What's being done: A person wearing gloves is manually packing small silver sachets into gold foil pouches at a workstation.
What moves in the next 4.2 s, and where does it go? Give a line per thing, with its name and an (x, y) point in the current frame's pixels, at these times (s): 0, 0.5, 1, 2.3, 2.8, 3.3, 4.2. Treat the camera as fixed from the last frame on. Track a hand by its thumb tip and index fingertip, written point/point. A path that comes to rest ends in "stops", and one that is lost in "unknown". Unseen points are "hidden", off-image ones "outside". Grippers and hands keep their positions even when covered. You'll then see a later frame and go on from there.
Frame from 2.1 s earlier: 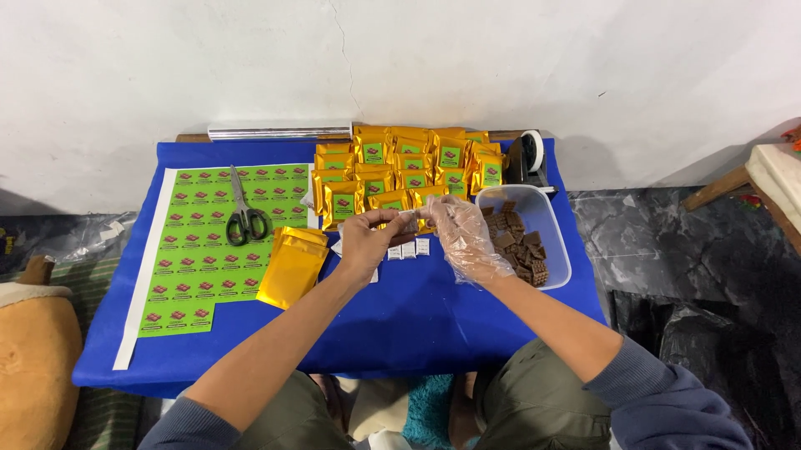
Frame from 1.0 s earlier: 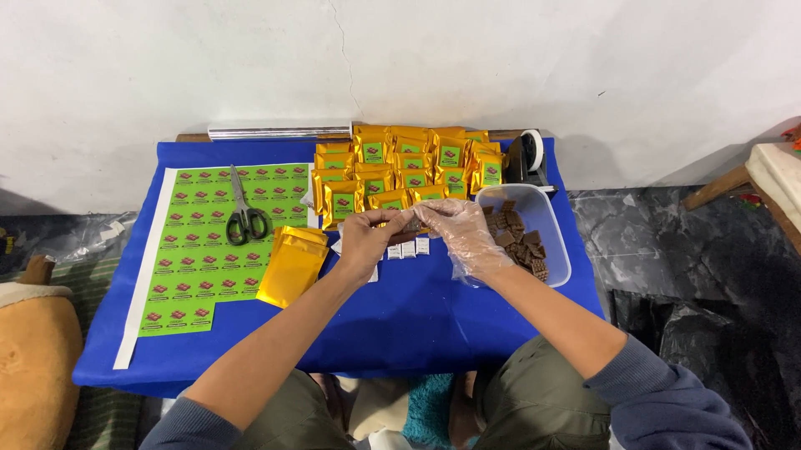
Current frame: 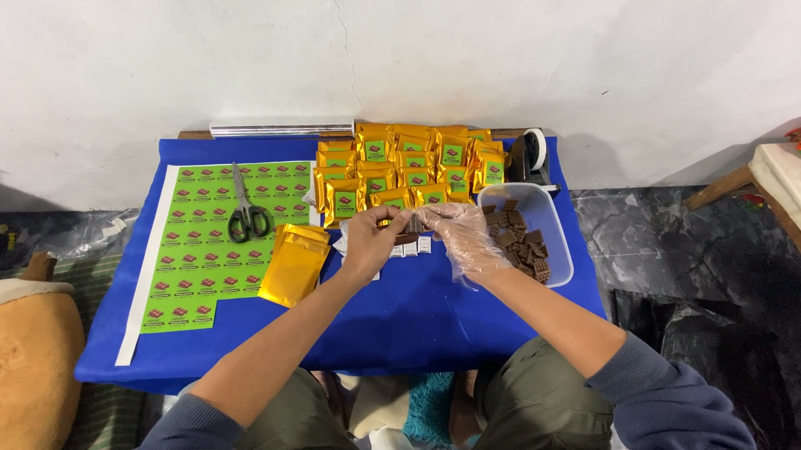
small foil-wrapped chocolate: (414, 220) (417, 220) (416, 222) (433, 234) (439, 240) stops
left hand: (407, 211)/(410, 221) (408, 211)/(400, 223) (410, 215)/(409, 218) (410, 259)/(407, 240) (408, 258)/(410, 234) (408, 257)/(408, 232) (400, 254)/(404, 233)
right hand: (420, 214)/(418, 214) (424, 212)/(420, 213) (422, 213)/(418, 216) (433, 229)/(435, 219) (443, 236)/(444, 226) (438, 232)/(442, 224) (438, 246)/(439, 227)

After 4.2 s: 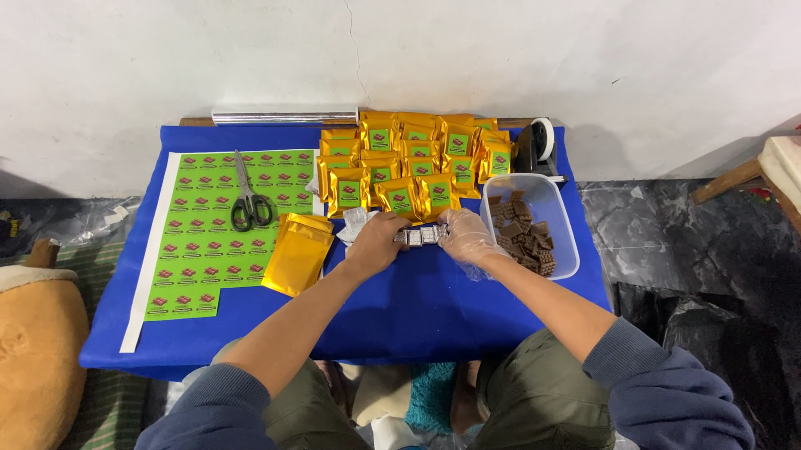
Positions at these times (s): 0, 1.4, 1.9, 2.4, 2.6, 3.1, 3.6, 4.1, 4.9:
silver foil wrapper sheet: hidden hidden hidden hidden hidden (368, 241) (369, 236) (399, 220) (431, 232)
left hand: (404, 248)/(408, 226) (369, 272)/(375, 237) (365, 277)/(365, 251) (357, 275)/(355, 246) (355, 277)/(353, 237) (355, 276)/(348, 233) (355, 275)/(350, 231) (396, 238)/(388, 238) (426, 230)/(421, 235)
right hand: (441, 240)/(442, 220) (425, 230)/(425, 213) (399, 248)/(394, 235) (383, 250)/(380, 241) (382, 246)/(382, 242) (381, 237)/(368, 230) (380, 239)/(380, 231) (409, 221)/(406, 204) (445, 221)/(444, 207)

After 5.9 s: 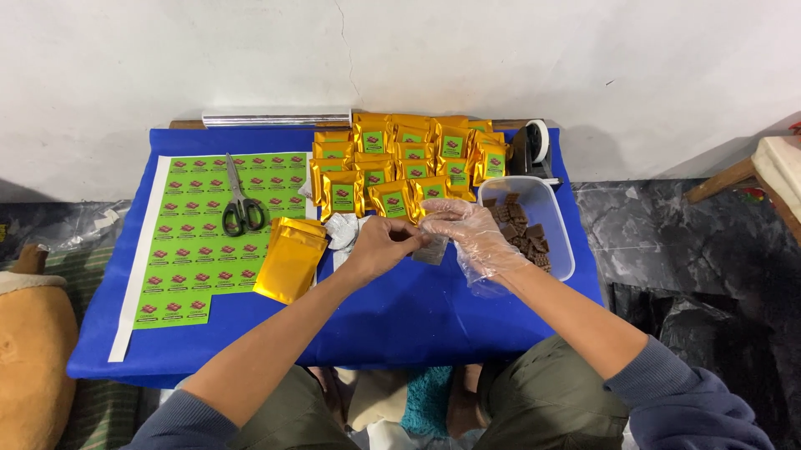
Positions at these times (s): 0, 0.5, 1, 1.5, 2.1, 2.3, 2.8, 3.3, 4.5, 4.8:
silver foil wrapper sheet: (431, 245) (431, 243) (432, 243) (433, 242) (420, 227) (421, 224) (416, 217) (417, 217) (426, 217) (428, 215)
brown chocolate piece: hidden hidden hidden hidden hidden hidden (496, 223) (503, 216) (427, 218) (426, 221)
left hand: (426, 239)/(421, 245) (424, 236)/(422, 240) (426, 238)/(421, 244) (426, 239)/(420, 244) (416, 225)/(414, 227) (415, 226)/(412, 224) (409, 221)/(407, 216) (410, 219)/(408, 216) (417, 223)/(418, 218) (418, 224)/(418, 219)
right hand: (429, 227)/(425, 207) (429, 224)/(425, 207) (427, 224)/(424, 207) (432, 209)/(430, 203) (497, 234)/(497, 220) (490, 238)/(491, 226) (496, 240)/(496, 236) (504, 219)/(502, 215) (436, 223)/(432, 204) (438, 225)/(437, 214)

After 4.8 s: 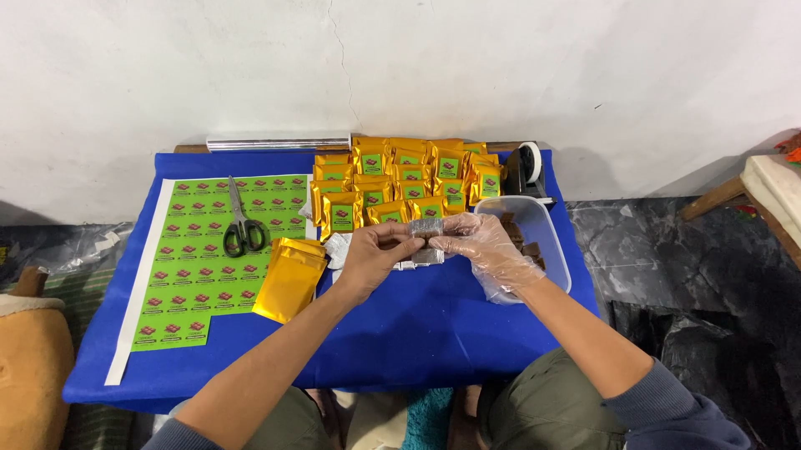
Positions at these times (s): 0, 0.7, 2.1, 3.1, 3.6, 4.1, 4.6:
right hand: (437, 244)/(436, 233) (436, 245)/(431, 230) (434, 241)/(429, 240) (426, 265)/(423, 238) (429, 246)/(429, 243) stops

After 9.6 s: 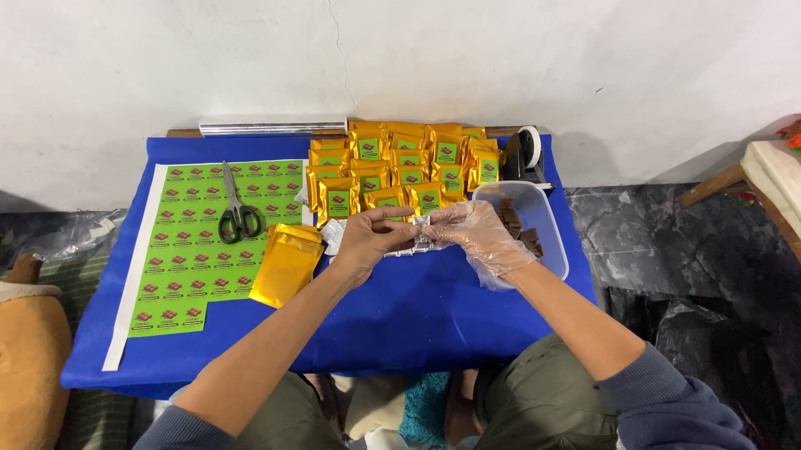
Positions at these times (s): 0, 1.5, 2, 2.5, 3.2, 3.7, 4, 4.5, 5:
silver foil wrapper sheet: (423, 231) (415, 229) (419, 230) (421, 231) (423, 226) (422, 226) (417, 215) (410, 211) (417, 221)
left hand: (411, 229)/(412, 213) (411, 226)/(406, 208) (413, 228)/(409, 211) (415, 231)/(412, 212) (416, 232)/(413, 210) (414, 236)/(412, 201) (409, 218)/(402, 203) (410, 218)/(413, 221) (419, 230)/(417, 231)
right hand: (429, 231)/(430, 223) (424, 240)/(423, 239) (428, 233)/(427, 232) (431, 218)/(427, 220) (428, 220)/(424, 217) (427, 232)/(424, 227) (426, 219)/(426, 216) stops

